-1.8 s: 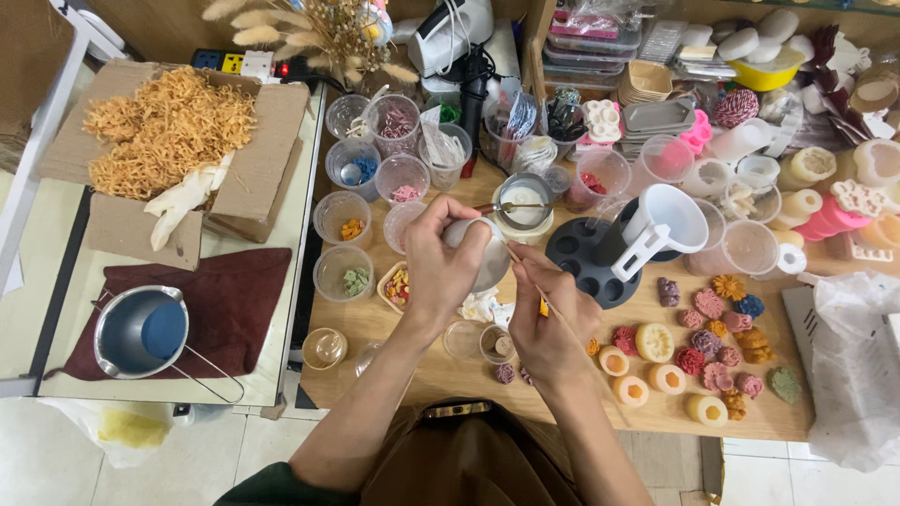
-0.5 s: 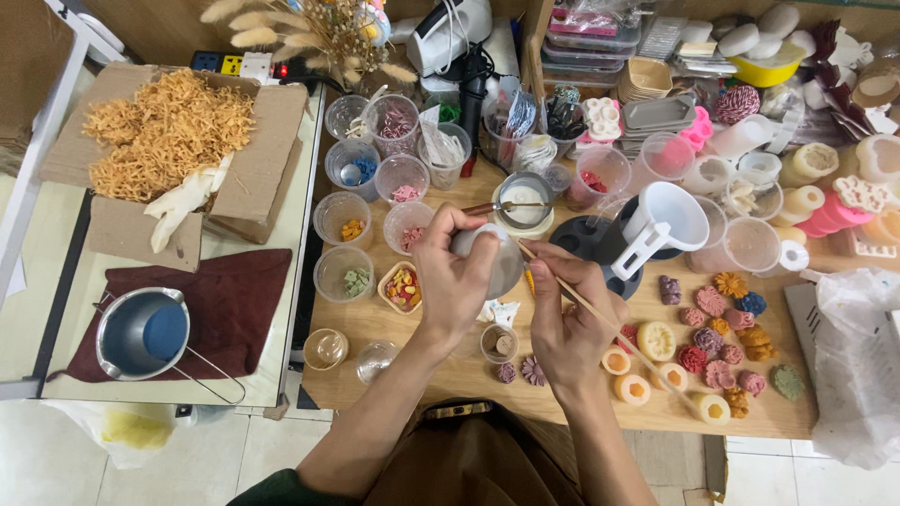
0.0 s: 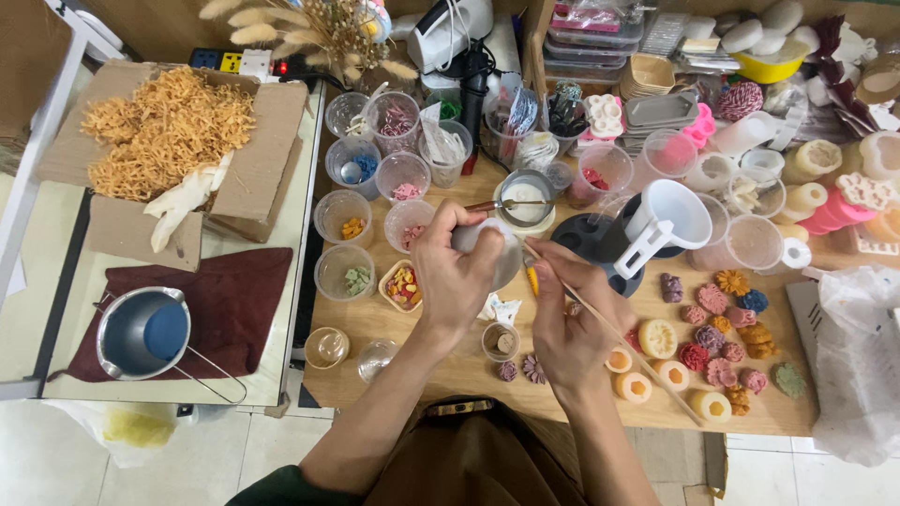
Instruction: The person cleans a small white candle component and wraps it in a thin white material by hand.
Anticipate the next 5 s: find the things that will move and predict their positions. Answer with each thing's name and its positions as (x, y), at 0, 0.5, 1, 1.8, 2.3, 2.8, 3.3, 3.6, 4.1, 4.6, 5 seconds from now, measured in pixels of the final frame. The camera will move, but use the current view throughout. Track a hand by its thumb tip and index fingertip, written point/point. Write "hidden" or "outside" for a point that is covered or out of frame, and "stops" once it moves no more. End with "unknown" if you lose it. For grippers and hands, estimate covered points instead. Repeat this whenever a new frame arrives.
translucent silicone mold with white candle: (491, 254) (486, 254) (486, 246) (487, 247) (488, 253) (479, 244) (484, 249) (485, 255) (533, 270) (653, 418) (659, 418)
thin wooden skewer: (609, 330) (562, 294) (550, 265) (582, 249) (587, 256) (578, 274) (573, 283) (558, 303) (627, 397) (686, 478) (675, 475)
left hand: (490, 227)/(479, 229) (493, 225)/(479, 226) (488, 220)/(479, 221) (488, 220)/(484, 217) (509, 232)/(505, 223) (485, 216)/(478, 207) (489, 222)/(483, 209) (491, 231)/(481, 218) (512, 249)/(516, 234) (641, 373)/(642, 365) (625, 370)/(634, 366)
right hand: (541, 258)/(549, 259) (520, 249)/(530, 249) (523, 231)/(528, 231) (542, 226)/(539, 226) (545, 233)/(543, 237) (545, 252)/(547, 253) (537, 249)/(542, 256) (530, 251)/(534, 249) (599, 270)/(574, 252) (704, 421)/(679, 399) (711, 406)/(689, 395)

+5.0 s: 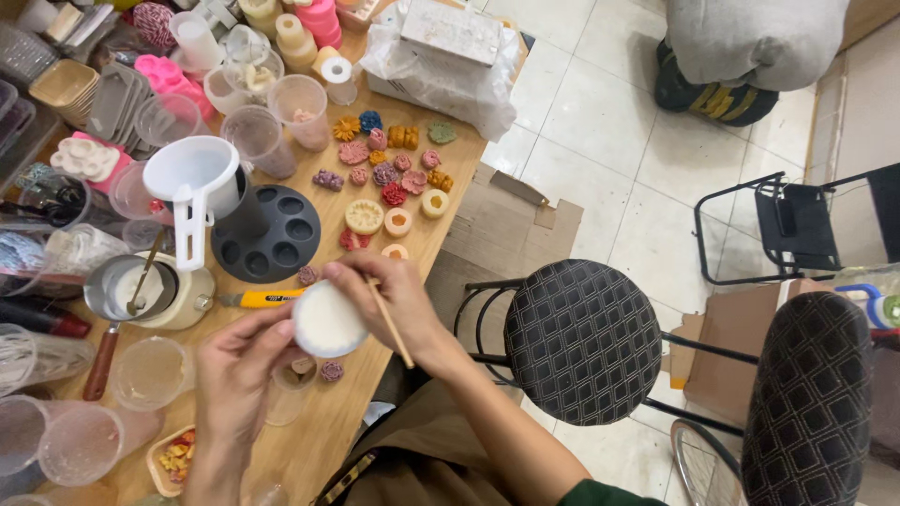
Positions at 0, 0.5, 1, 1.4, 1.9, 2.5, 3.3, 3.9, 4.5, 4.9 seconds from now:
translucent silicone mold with white candle: (330, 318) (256, 352) (162, 401) (109, 448) (89, 434) (41, 467) (60, 467) (59, 490) (89, 464) (83, 469)
thin wooden skewer: (390, 322) (330, 344) (219, 346) (162, 383) (137, 369) (124, 400) (93, 340) (97, 367) (76, 333) (67, 341)
left hand: (286, 323)/(299, 304) (234, 365)/(238, 344) (91, 467)/(98, 438) (46, 489)/(59, 446) (24, 496)/(39, 471) outside/(8, 444) outside/(16, 438) outside/(18, 460) (19, 486)/(48, 437) (5, 493)/(44, 439)
right hand: (328, 271)/(329, 275) (237, 306)/(248, 306) (116, 356)/(140, 369) (48, 407)/(73, 402) (21, 387)/(47, 398) outside/(1, 360) (39, 406)/(43, 401) (40, 435)/(34, 436) (34, 388)/(29, 387) (32, 415)/(38, 415)

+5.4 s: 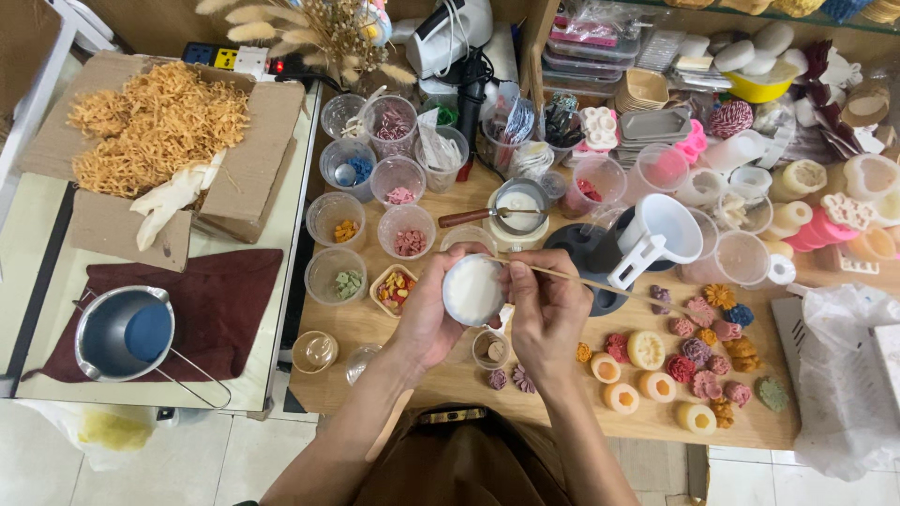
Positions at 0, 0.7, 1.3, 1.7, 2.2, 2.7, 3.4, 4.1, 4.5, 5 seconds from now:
translucent silicone mold with white candle: (475, 290) (470, 288) (455, 269) (460, 262) (504, 274) (507, 285) (510, 298) (502, 301) (502, 304) (501, 313)
thin wooden skewer: (574, 278) (569, 279) (616, 282) (582, 270) (542, 292) (551, 300) (565, 310) (553, 316) (554, 318) (554, 329)
left hand: (455, 253)/(483, 254) (453, 253)/(478, 253) (444, 242)/(472, 218) (440, 239)/(470, 208) (477, 263)/(491, 242) (467, 270)/(476, 248) (476, 293)/(487, 266) (473, 294)/(483, 268) (472, 303)/(479, 277) (469, 313)/(474, 291)
right hand: (517, 265)/(516, 261) (509, 261)/(505, 259) (541, 257)/(535, 249) (562, 259)/(545, 244) (528, 271)/(532, 240) (539, 275)/(520, 246) (532, 286)/(526, 254) (521, 293)/(518, 262) (517, 299)/(513, 266) (516, 307)/(513, 272)

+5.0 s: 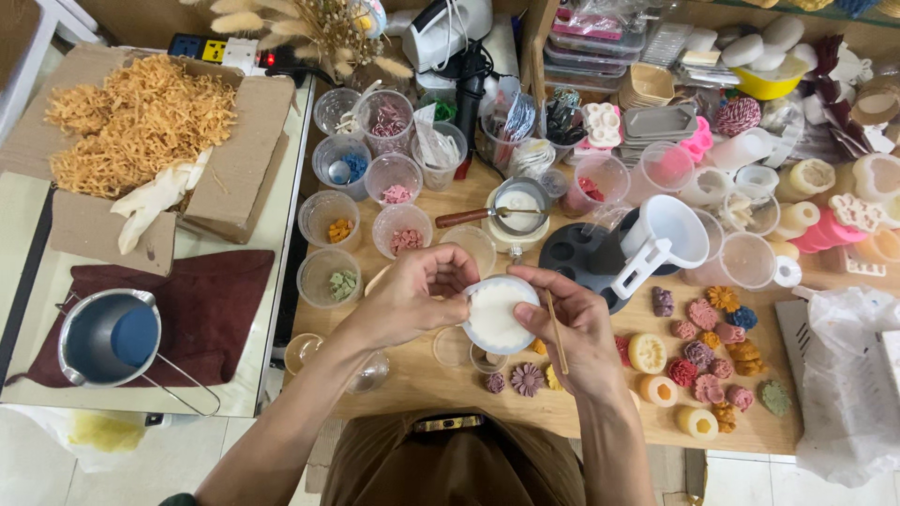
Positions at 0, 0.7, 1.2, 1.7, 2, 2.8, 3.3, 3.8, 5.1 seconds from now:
translucent silicone mold with white candle: (501, 313) (500, 315) (507, 318) (510, 312) (496, 271) (499, 289) (490, 233) (477, 250) (484, 270)
thin wooden skewer: (555, 330) (564, 339) (575, 334) (578, 319) (551, 273) hidden hidden hidden (549, 287)
left hand: (468, 314)/(474, 291) (467, 302)/(469, 275) (473, 298)/(459, 277) (472, 295)/(460, 270) (466, 265)/(452, 240) (477, 276)/(482, 235) (467, 236)/(454, 193) (450, 248)/(448, 200) (462, 245)/(459, 224)
right hand: (517, 308)/(513, 271) (518, 314)/(514, 272) (526, 315)/(521, 273) (531, 306)/(520, 265) (518, 260)/(505, 231) (515, 277)/(492, 252) (501, 240)/(487, 225) (492, 255)/(481, 237) (500, 275)/(483, 254)

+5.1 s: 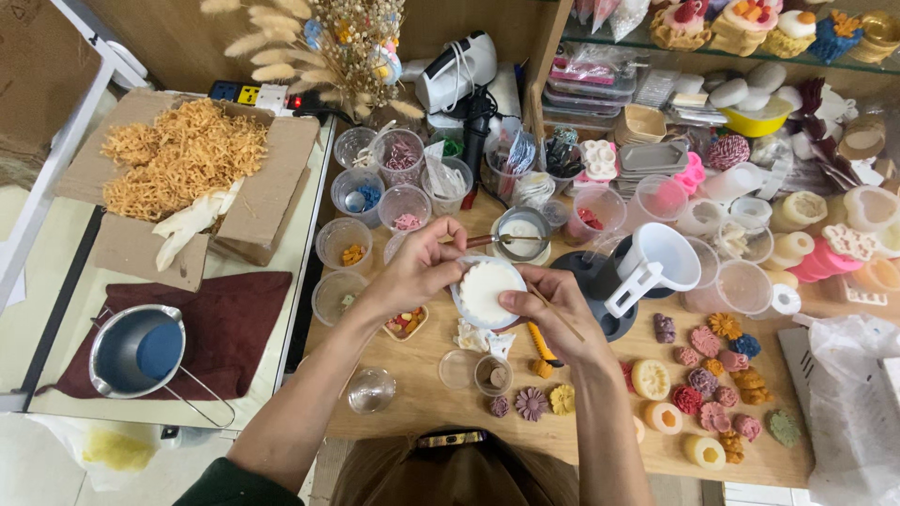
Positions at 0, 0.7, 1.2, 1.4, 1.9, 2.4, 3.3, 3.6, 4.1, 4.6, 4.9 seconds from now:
translucent silicone mold with white candle: (489, 291) (486, 267) (485, 299) (481, 307) (481, 278) (480, 301) (494, 305) (497, 310) (493, 317) (494, 303) (492, 304)
thin wooden skewer: (551, 308) (517, 315) (530, 299) (524, 299) (523, 323) (530, 306) (566, 340) (571, 331) (570, 330) (554, 311) (562, 328)
left hand: (469, 268)/(466, 249) (462, 265)/(469, 226) (456, 296)/(461, 261) (455, 301)/(457, 267) (460, 286)/(459, 234) (453, 305)/(455, 254) (464, 289)/(460, 250) (470, 287)/(468, 256) (477, 286)/(476, 265) (476, 274)/(485, 254) (472, 276)/(483, 262)
right hand: (505, 296)/(489, 277) (490, 277)/(494, 245) (486, 300)/(474, 274) (481, 309)/(469, 280) (484, 276)/(491, 245) (479, 302)/(471, 268) (500, 298)/(487, 265) (502, 305)/(483, 271) (496, 321)/(477, 278) (490, 302)/(484, 273) (494, 309)/(491, 280)

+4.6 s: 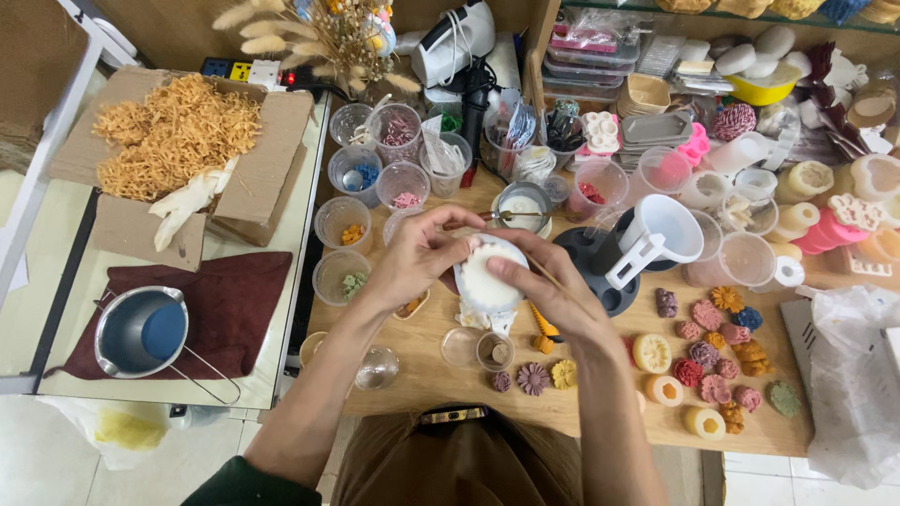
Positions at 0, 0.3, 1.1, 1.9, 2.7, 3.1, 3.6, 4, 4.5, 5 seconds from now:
translucent silicone mold with white candle: (492, 274) (491, 275) (502, 307) (488, 291) (494, 314) (501, 311) (495, 307) (488, 304) (488, 310) (502, 336)
thin wooden skewer: (553, 281) (561, 298) (570, 300) (563, 317) (579, 323) (578, 317) (561, 312) (553, 308) (542, 305) (544, 287)
left hand: (474, 245)/(482, 225) (470, 248)/(481, 234) (473, 301)/(498, 257) (461, 282)/(473, 240) (481, 282)/(490, 253) (490, 270)/(485, 251) (484, 266)/(475, 250) (476, 259)/(470, 248) (474, 276)/(474, 263) (491, 299)/(491, 280)
right hand: (488, 273)/(482, 245) (492, 280)/(489, 252) (506, 317)/(490, 281) (496, 305)/(491, 270) (507, 336)/(495, 298) (520, 331)/(498, 295) (516, 322)/(490, 289) (518, 314)/(482, 289) (518, 313)/(481, 296) (503, 302)/(504, 311)

